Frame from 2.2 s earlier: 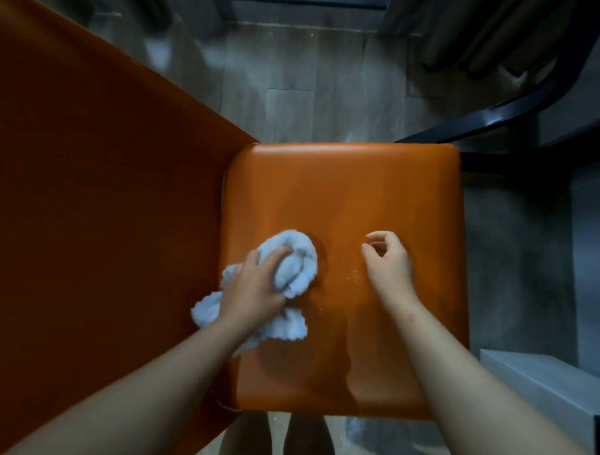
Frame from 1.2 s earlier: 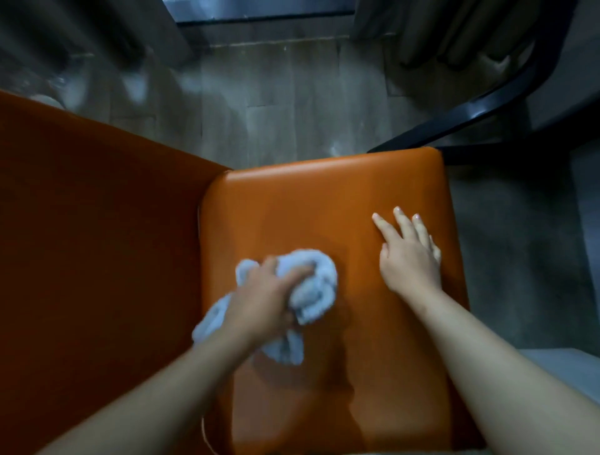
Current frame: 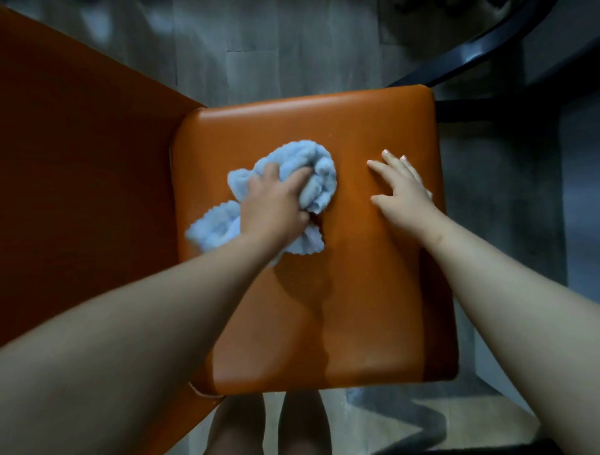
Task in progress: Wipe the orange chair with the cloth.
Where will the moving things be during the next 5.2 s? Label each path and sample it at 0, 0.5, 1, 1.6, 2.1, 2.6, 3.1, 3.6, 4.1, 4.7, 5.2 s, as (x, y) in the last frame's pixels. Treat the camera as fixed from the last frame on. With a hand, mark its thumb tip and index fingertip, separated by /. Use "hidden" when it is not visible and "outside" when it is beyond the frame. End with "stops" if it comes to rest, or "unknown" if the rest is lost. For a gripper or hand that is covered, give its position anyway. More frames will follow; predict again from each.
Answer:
light blue cloth: (274, 195) (278, 153) (301, 163) (333, 263) (410, 205) (441, 298) (439, 325) (412, 344) (375, 339) (345, 385) (326, 418)
left hand: (302, 208)/(309, 170) (311, 161)/(318, 123) (332, 171)/(339, 137) (367, 285)/(380, 252) (373, 177)/(389, 163) (314, 245)/(318, 199) (277, 270)/(275, 221) (264, 293)/(258, 247) (246, 324)/(235, 274) (221, 357)/(206, 304) (214, 362)/(203, 316)
right hand: (375, 191)/(368, 154) (391, 186)/(382, 151) (438, 181)/(439, 148) (457, 243)/(452, 220) (414, 193)/(446, 158) (444, 291)/(450, 271) (435, 316)/(444, 291) (398, 360)/(393, 320) (358, 356)/(338, 315) (333, 394)/(318, 347) (309, 423)/(284, 386)

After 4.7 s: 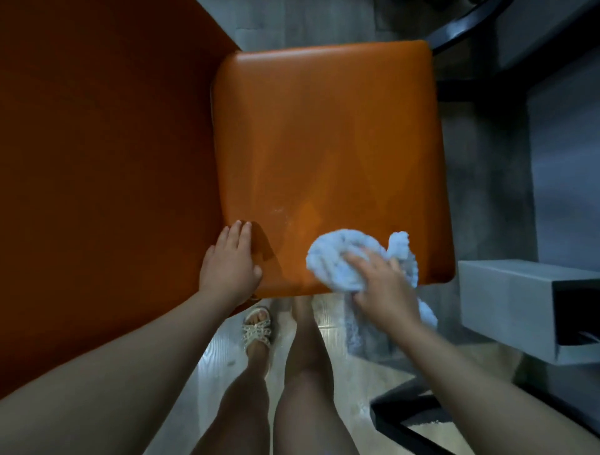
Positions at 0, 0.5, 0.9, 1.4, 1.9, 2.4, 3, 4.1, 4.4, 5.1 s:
light blue cloth: (367, 274) (352, 304) (350, 268) (308, 179) (333, 256) (459, 268) (394, 294) (159, 228) (152, 239) (83, 163)
left hand: (259, 260)/(246, 215) (253, 265)/(241, 227) (250, 258)/(245, 234) (221, 232)/(210, 204) (255, 254)/(249, 222) (291, 275)/(286, 234) (284, 288)/(281, 247) (110, 78)/(148, 67) (87, 56)/(130, 50) outside
right hand: (357, 283)/(344, 247) (336, 310)/(314, 282) (332, 281)/(319, 251) (284, 197)/(269, 170) (324, 283)/(310, 255) (445, 278)/(459, 246) (390, 311)/(390, 271) (189, 190)/(206, 156) (179, 193)/(198, 166) (126, 96)/(152, 101)

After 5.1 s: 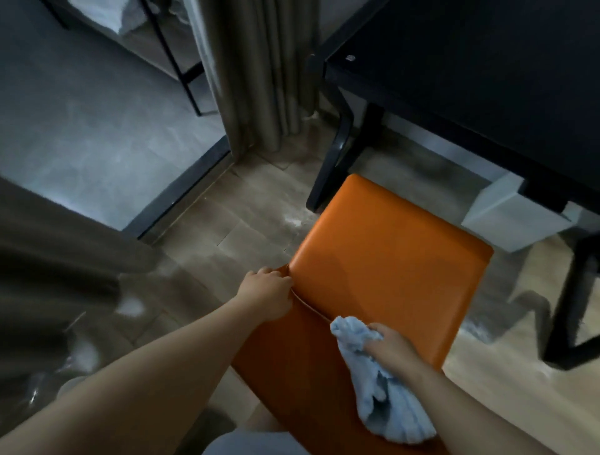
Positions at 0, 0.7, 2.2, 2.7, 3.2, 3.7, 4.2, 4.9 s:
light blue cloth: (380, 385) (371, 388) (352, 311) (353, 316) (377, 329) (354, 318) (403, 340) (437, 362)
left hand: (292, 295)/(292, 282) (276, 299)/(272, 272) (275, 277)/(275, 267) (277, 277)/(278, 267) (273, 279)/(274, 271) (276, 278)/(276, 276) (273, 279)/(275, 272) (318, 320)/(324, 312)
right hand: (357, 341)/(356, 332) (344, 350)/(349, 335) (297, 285)/(295, 289) (289, 293)/(286, 283) (319, 315)/(316, 308) (295, 298)/(291, 287) (345, 335)/(342, 334) (384, 356)/(381, 357)

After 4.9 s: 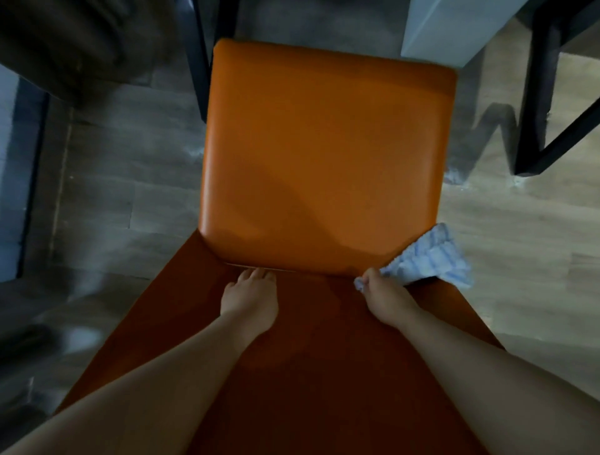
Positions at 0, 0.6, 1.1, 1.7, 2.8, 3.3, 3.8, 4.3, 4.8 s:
light blue cloth: (427, 261) (430, 258) (438, 256) (465, 262) (360, 266) (342, 260) (338, 262) (343, 262) (333, 264)
left hand: (265, 289)/(272, 268) (270, 287)/(273, 276) (270, 287)/(273, 278) (275, 289)/(276, 280) (340, 254)/(328, 230) (359, 256)/(350, 230) (377, 269)/(360, 251) (382, 295)/(368, 270) (357, 285)/(347, 276)
right hand: (363, 282)/(361, 284) (388, 288)/(374, 281) (413, 287)/(397, 270) (509, 250)/(502, 240) (446, 248)/(444, 251) (430, 272)/(430, 268) (427, 261)/(437, 256) (439, 272)/(444, 271) (425, 264)/(427, 261)

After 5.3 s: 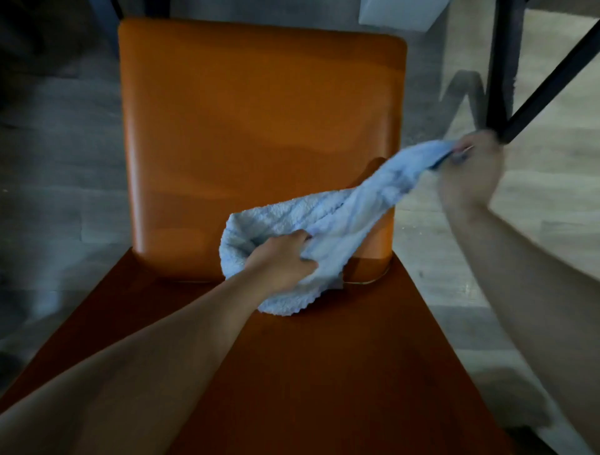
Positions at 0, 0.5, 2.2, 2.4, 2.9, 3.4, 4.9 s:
light blue cloth: (314, 235) (325, 237) (224, 301) (316, 308) (163, 314) (277, 312) (371, 298)
left hand: (317, 259)/(312, 230) (305, 228)/(323, 216) (196, 254)/(209, 259) (174, 252)/(177, 251) (113, 300)/(107, 285) (95, 291)/(111, 293) (139, 314)/(154, 283)
right hand: (460, 153)/(453, 144) (306, 224)/(313, 198) (189, 313)/(186, 256) (307, 269)/(306, 263) (110, 320)/(116, 290) (212, 290)/(233, 301) (377, 295)/(393, 272)

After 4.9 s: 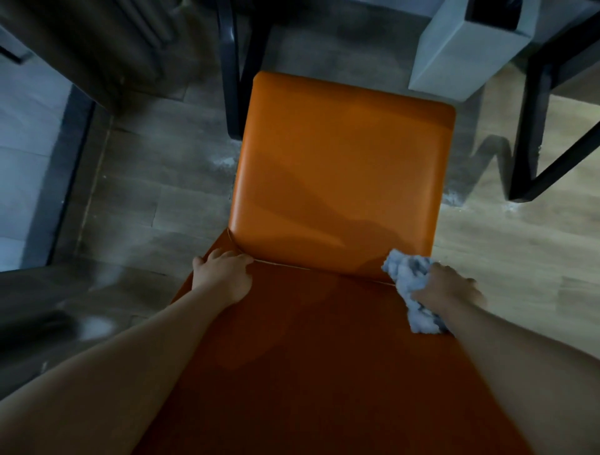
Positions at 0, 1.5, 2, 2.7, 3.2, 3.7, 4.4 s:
light blue cloth: (415, 291) (352, 304) (408, 300) (409, 297) (416, 328) (381, 340) (241, 332)
left hand: (245, 267)/(252, 250) (214, 259)/(209, 240) (253, 277)/(257, 255) (246, 273)/(253, 263) (198, 276)/(222, 264) (198, 276)/(204, 293) (237, 276)/(223, 260)
right hand: (422, 287)/(435, 272) (337, 291)/(349, 275) (396, 297)/(407, 277) (386, 291)/(397, 273) (388, 318)/(401, 295) (355, 331)/(371, 300) (217, 313)/(222, 275)

